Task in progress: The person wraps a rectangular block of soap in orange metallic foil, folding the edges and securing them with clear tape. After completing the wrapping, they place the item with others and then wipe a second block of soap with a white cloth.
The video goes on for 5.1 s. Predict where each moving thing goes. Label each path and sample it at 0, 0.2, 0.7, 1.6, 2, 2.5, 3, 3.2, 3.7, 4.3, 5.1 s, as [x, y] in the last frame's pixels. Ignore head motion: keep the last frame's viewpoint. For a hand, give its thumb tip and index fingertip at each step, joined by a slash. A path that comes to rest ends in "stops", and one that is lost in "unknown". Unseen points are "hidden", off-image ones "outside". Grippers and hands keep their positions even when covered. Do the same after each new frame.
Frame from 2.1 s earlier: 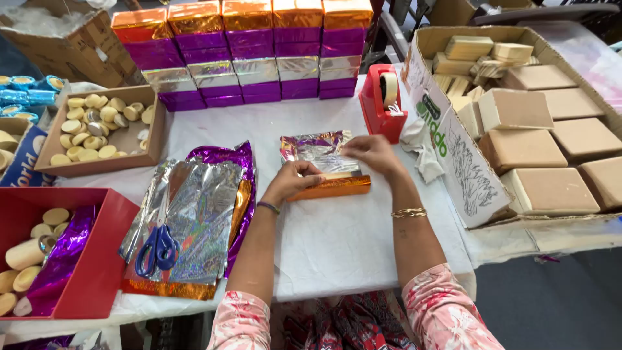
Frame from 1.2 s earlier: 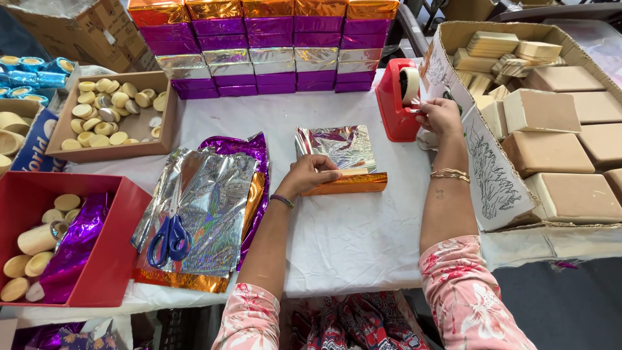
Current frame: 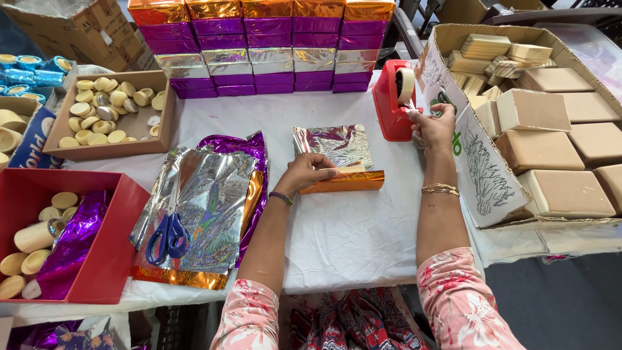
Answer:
piece of clear tape: [411, 110] [410, 111] [412, 114] [383, 141] [344, 170] [342, 170] [344, 169] [343, 169] hidden hidden hidden
right hand: [411, 113]/[432, 106] [412, 113]/[431, 109] [412, 115]/[426, 113] [385, 138]/[389, 135] [349, 174]/[349, 162] [345, 174]/[346, 159] [350, 172]/[349, 150] [348, 175]/[349, 149] [346, 176]/[349, 151] [345, 158]/[348, 155] [342, 168]/[344, 171]

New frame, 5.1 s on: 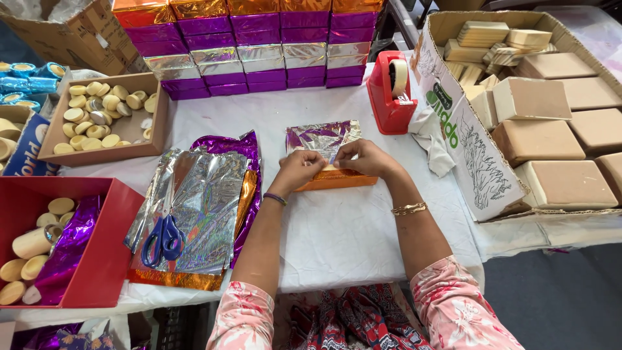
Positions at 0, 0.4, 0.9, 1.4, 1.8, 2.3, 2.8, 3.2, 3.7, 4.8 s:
soap block in orange foil: [332, 172] [335, 173] [329, 166] [320, 165] [325, 160] [324, 148] [329, 144] [326, 144] [323, 144] [325, 130]
left hand: [328, 163]/[322, 169] [331, 183]/[330, 170] [325, 164]/[322, 162] [310, 134]/[310, 130] [318, 177]/[315, 160] [318, 150]/[313, 150] [324, 152]/[315, 139] [318, 153]/[313, 138] [316, 149]/[313, 136] [322, 135]/[321, 118]
right hand: [336, 166]/[337, 168] [335, 167]/[338, 168] [343, 175]/[335, 156] [339, 181]/[333, 158] [339, 175]/[333, 154] [336, 145]/[333, 142] [335, 136]/[327, 120] [338, 144]/[335, 135] [337, 145]/[331, 132] [333, 135]/[332, 121]

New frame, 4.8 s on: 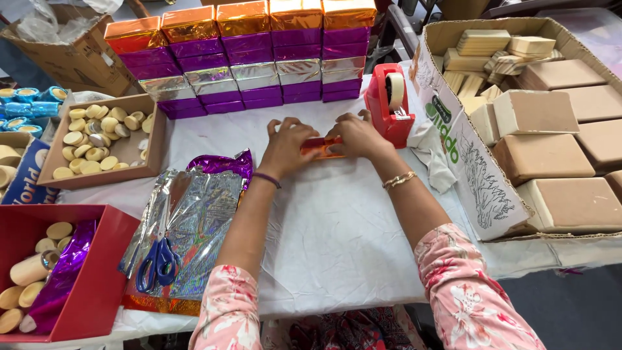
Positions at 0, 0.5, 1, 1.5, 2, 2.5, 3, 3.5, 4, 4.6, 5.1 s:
soap block in orange foil: [322, 149] [321, 139] [320, 166] [334, 185] [334, 193] [317, 189] [310, 179] [312, 184] [320, 179] stops
left hand: [318, 155]/[317, 137] [310, 150]/[308, 137] [310, 174]/[307, 164] [317, 211]/[332, 170] [317, 207]/[317, 184] [308, 200]/[303, 185] [274, 166]/[260, 157] [301, 177]/[288, 155] [314, 184]/[314, 174] [313, 181]/[311, 177] [313, 182]/[310, 177]
right hand: [330, 154]/[329, 140] [331, 151]/[329, 126] [335, 171]/[332, 153] [349, 182]/[346, 184] [343, 182]/[334, 178] [332, 204]/[322, 175] [330, 187]/[328, 168] [328, 189]/[326, 171] [328, 185]/[325, 171] [325, 180]/[326, 174] [349, 152]/[350, 153]

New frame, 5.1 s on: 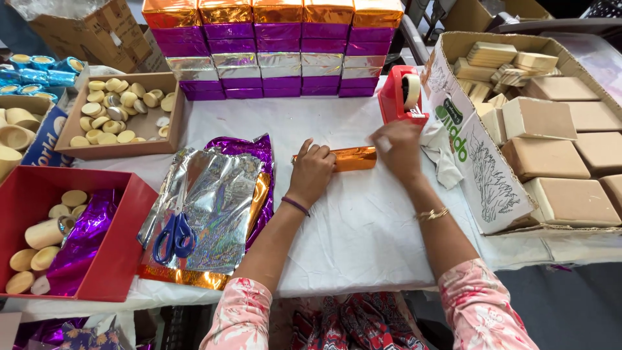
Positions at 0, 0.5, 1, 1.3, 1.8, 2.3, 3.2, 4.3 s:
piece of clear tape: hidden hidden [417, 106] [416, 105] [419, 116] [413, 135] [356, 147] hidden
right hand: [373, 138]/[373, 139] [419, 106]/[423, 109] [421, 105]/[421, 108] [419, 107]/[422, 105] [419, 119]/[436, 114] [413, 129]/[423, 130] [354, 148]/[353, 145] [344, 151]/[354, 127]

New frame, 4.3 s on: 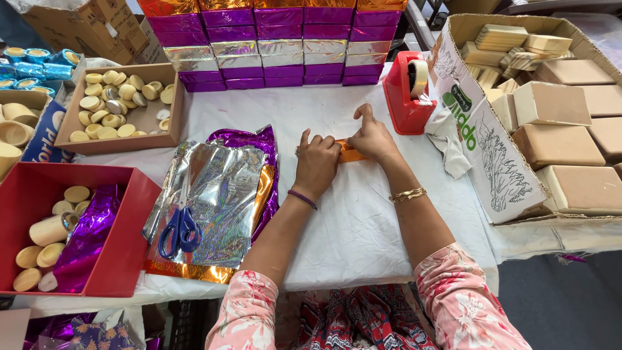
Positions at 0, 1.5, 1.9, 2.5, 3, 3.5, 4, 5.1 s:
soap block in orange foil: [344, 151] [347, 149] [346, 143] [343, 132] [358, 122] [355, 115] [327, 131] [321, 133]
left hand: [336, 151]/[336, 152] [337, 154]/[337, 151] [349, 156]/[341, 128] [355, 161]/[316, 108] [311, 128]/[300, 127] [312, 127]/[291, 104] [321, 133]/[326, 123] [334, 145]/[327, 122]
right hand: [349, 142]/[359, 117] [351, 137]/[366, 133] [354, 155]/[355, 136] [355, 142]/[361, 116] [370, 133]/[378, 109] [365, 133]/[373, 112] [339, 145]/[342, 126] [335, 152]/[334, 127]

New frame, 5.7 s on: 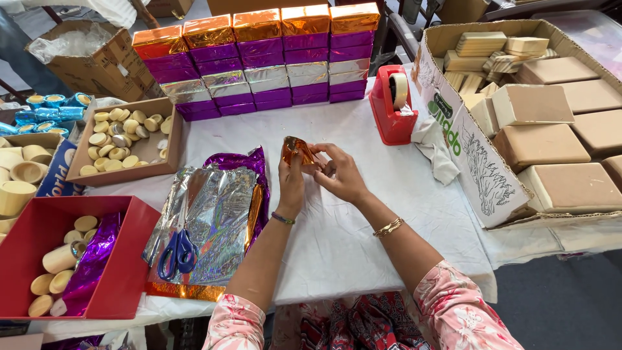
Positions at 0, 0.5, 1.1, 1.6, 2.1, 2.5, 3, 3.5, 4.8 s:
soap block in orange foil: [301, 155] [308, 157] [322, 160] [314, 165] [310, 157] [324, 162] [323, 162] [322, 163] [312, 167]
left hand: [298, 151]/[310, 146] [303, 153]/[303, 137] [314, 160]/[308, 131] [303, 156]/[300, 133] [305, 159]/[301, 137] [302, 159]/[302, 134] [318, 162]/[311, 138] [315, 159]/[309, 141] [307, 156]/[305, 129]
right hand: [314, 171]/[313, 148] [315, 166]/[317, 154] [331, 148]/[327, 145] [318, 157]/[321, 159] [315, 162]/[319, 158] [327, 154]/[327, 154] [325, 151]/[323, 150] [325, 151]/[321, 148] [312, 178]/[324, 151]

